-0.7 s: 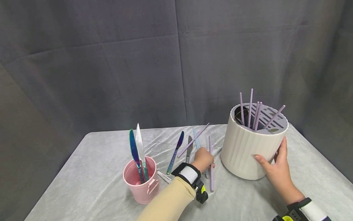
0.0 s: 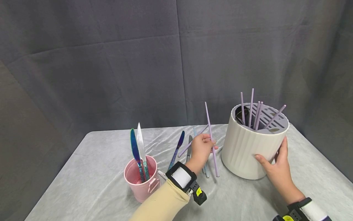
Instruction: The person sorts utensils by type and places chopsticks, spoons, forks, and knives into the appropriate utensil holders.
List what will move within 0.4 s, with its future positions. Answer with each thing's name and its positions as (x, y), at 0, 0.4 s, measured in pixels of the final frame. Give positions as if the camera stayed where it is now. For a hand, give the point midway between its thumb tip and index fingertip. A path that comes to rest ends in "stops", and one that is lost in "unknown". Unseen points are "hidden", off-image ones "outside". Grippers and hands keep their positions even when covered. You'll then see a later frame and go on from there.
purple chopstick: (211, 139) (211, 118)
left hand: (212, 138) (214, 121)

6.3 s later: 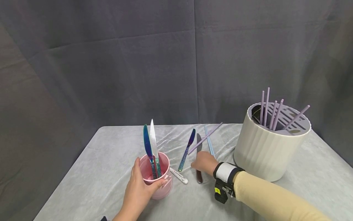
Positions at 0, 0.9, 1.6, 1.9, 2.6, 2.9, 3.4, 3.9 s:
silver table knife: (199, 155) (199, 158) (186, 146) (180, 133) (161, 147) (160, 152) (161, 157) (164, 154)
right hand: (196, 163) (201, 163) (187, 154) (179, 144) (161, 155) (160, 158) (160, 158) (163, 150)

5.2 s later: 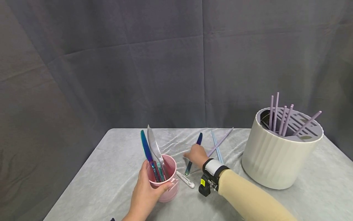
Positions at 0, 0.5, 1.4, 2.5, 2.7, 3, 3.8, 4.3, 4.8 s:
iridescent table knife: (194, 153) (194, 153) (196, 152) (187, 128) (180, 128) (166, 144) (161, 157) (156, 154) (156, 154)
right hand: (187, 153) (190, 151) (194, 150) (184, 133) (177, 133) (165, 149) (163, 164) (167, 154) (203, 145)

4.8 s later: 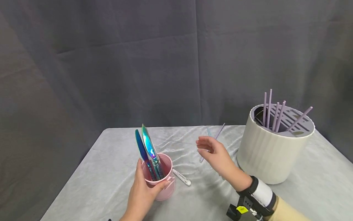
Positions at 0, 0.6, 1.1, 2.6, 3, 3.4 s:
left hand: (156, 166) (154, 162) (169, 157) (211, 144) (210, 148) (209, 146)
right hand: (198, 143) (231, 139) (302, 138) (288, 131) stops

